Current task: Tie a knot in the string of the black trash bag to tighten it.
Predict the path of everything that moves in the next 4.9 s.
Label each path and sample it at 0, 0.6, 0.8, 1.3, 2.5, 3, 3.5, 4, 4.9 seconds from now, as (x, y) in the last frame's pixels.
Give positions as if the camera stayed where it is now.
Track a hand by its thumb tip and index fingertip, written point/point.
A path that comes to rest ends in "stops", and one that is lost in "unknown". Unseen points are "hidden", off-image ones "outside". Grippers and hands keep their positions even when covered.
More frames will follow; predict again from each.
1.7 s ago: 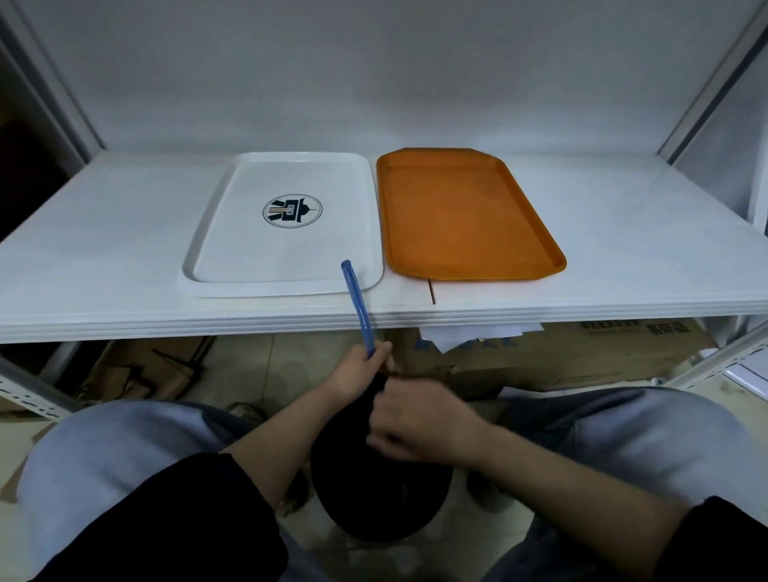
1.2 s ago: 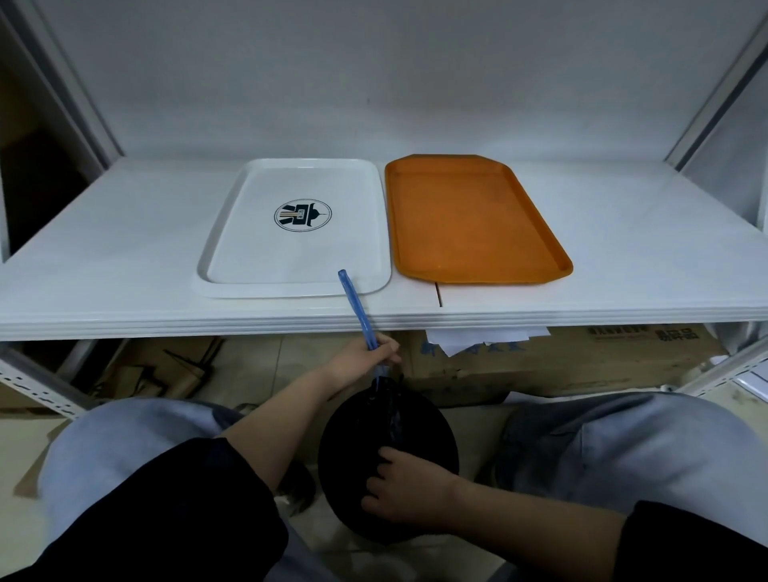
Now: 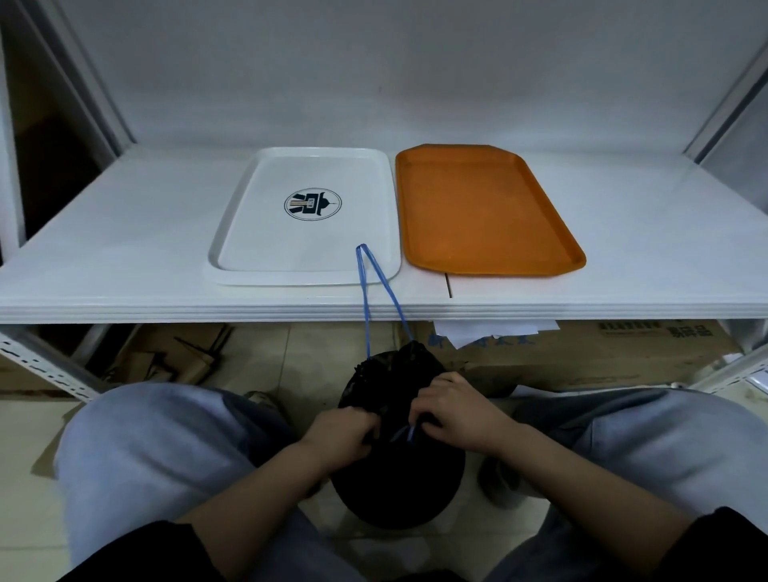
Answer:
black trash bag with blue drawstring: (396, 422) (395, 421) (396, 423) (403, 425) (408, 437) stops
left hand: (369, 436)/(376, 426) (380, 452)/(389, 418) (424, 436)/(420, 410) (435, 466)/(421, 366) (413, 401)/(406, 385) (434, 413)/(387, 358) (415, 400)/(416, 392) (440, 433)/(410, 356) (428, 381)/(425, 387)
right hand: (419, 416)/(413, 418) (405, 421)/(413, 422) (399, 418)/(407, 417) (392, 390)/(407, 398) (424, 333)/(452, 346) (428, 323)/(423, 321) (411, 311)/(426, 271) (403, 308)/(378, 303) (429, 280)/(416, 274)

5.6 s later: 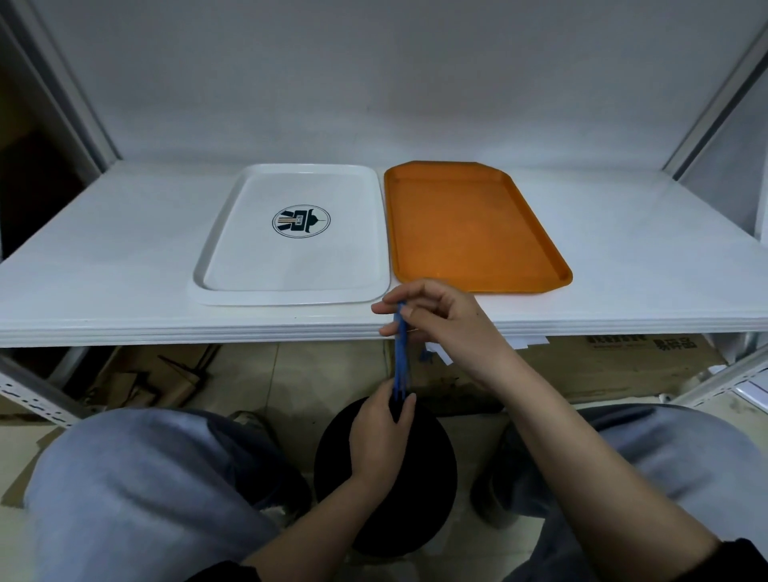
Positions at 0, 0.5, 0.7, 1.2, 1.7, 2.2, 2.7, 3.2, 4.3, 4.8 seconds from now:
left hand: (412, 391)/(408, 382) (396, 393)/(411, 386) (405, 396)/(412, 384) (378, 365)/(395, 388) (364, 363)/(381, 386) (372, 368)/(395, 361) (363, 362)/(388, 364) (401, 368)/(403, 366) (388, 369)/(401, 381) (410, 377)/(418, 406)
right hand: (403, 303)/(388, 301) (423, 302)/(408, 293) (433, 315)/(405, 303) (442, 311)/(426, 288) (447, 300)/(431, 299) (422, 314)/(415, 296) (431, 299)/(407, 299) (388, 316)/(381, 328) (404, 306)/(398, 332) (355, 336)/(369, 331)

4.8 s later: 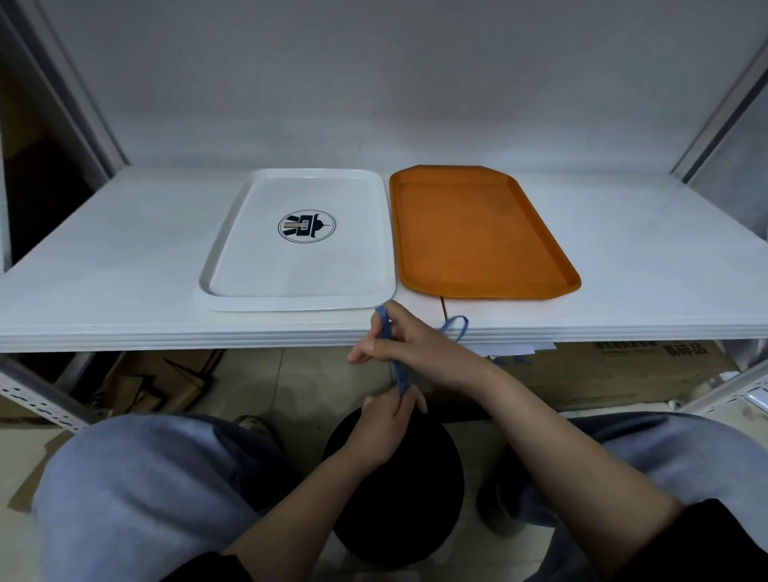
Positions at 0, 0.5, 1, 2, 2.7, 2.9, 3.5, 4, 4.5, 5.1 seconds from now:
left hand: (416, 385)/(424, 414) (408, 379)/(416, 396) (395, 374)/(411, 403) (400, 396)/(412, 393) (386, 388)/(384, 383) (384, 387)/(381, 387) (394, 386)/(384, 387) (398, 389)/(387, 392) stops
right hand: (361, 344)/(375, 339) (399, 388)/(417, 364) (422, 386)/(438, 407) (405, 431)/(430, 476) (394, 397)/(391, 402) (392, 398)/(390, 405) (396, 392)/(390, 395) (406, 378)/(403, 378) (404, 395)/(411, 395) (448, 359)/(450, 333)

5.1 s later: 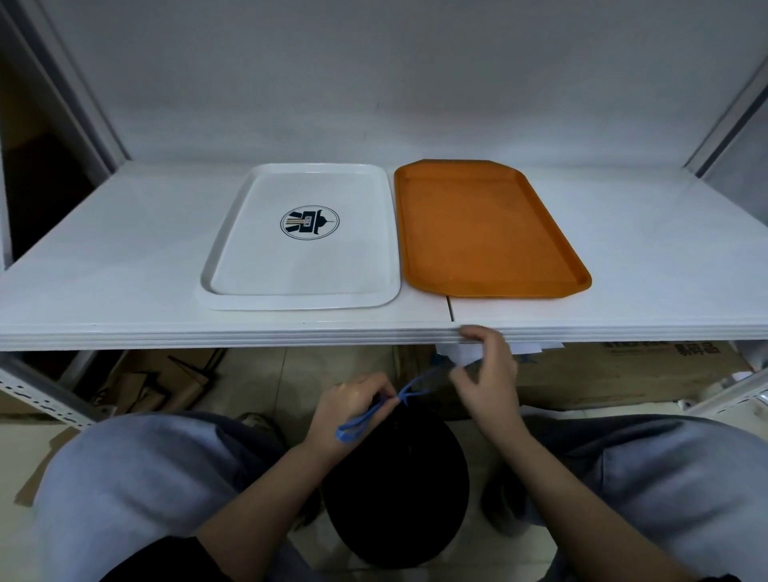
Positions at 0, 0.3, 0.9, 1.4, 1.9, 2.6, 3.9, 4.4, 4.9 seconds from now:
left hand: (399, 395)/(389, 397) (399, 397)/(389, 396) (379, 389)/(371, 415) (361, 407)/(348, 432) (405, 364)/(392, 389) (397, 399)/(403, 403) (415, 404)/(414, 420) (391, 381)/(403, 396) (397, 401)/(404, 396)
right hand: (454, 360)/(457, 333) (398, 390)/(406, 397) (403, 384)/(430, 400) (428, 403)/(453, 416) (389, 386)/(397, 401) (405, 358)/(417, 389) (390, 354)/(397, 380) (405, 386)/(420, 397) (416, 397)/(422, 427)

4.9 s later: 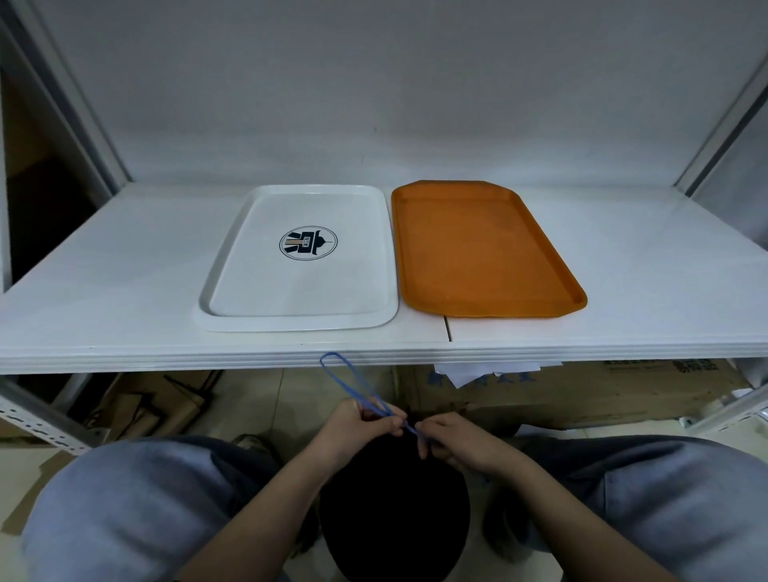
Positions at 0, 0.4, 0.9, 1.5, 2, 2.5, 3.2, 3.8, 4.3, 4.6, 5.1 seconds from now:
left hand: (395, 423)/(402, 417) (401, 427)/(401, 421) (396, 413)/(398, 410) (401, 407)/(397, 406) (389, 406)/(392, 412) (368, 421)/(370, 435) (377, 433)/(370, 411) (391, 450)/(403, 428) (402, 471)/(383, 452) (377, 447)/(371, 445) (412, 513)/(411, 496)
right hand: (415, 419)/(421, 450) (402, 432)/(389, 422) (396, 418)/(403, 423) (400, 415)/(387, 409) (409, 404)/(409, 404) (432, 406)/(433, 402) (407, 437)/(403, 417) (412, 442)/(409, 424) (407, 451)/(410, 432) (407, 469)/(410, 451) (419, 485)/(413, 466)

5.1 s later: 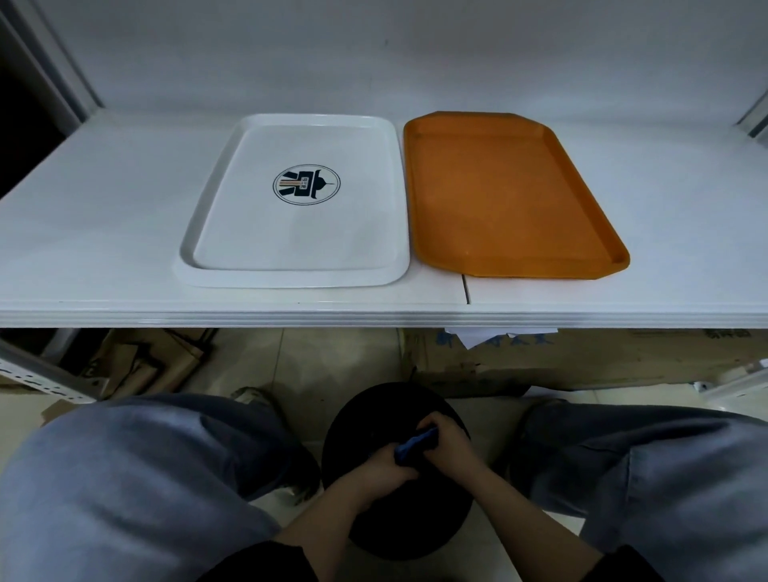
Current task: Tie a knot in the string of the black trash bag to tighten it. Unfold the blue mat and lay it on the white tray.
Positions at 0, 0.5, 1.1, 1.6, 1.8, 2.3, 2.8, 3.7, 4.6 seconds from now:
left hand: (417, 478)/(416, 458) (389, 464)/(377, 438) (401, 401)/(393, 409) (405, 239)/(396, 252) (410, 103)/(401, 127) unknown
right hand: (424, 449)/(419, 429) (415, 457)/(406, 424) (425, 404)/(429, 411) (460, 258)/(468, 272) (506, 138)/(505, 160) unknown

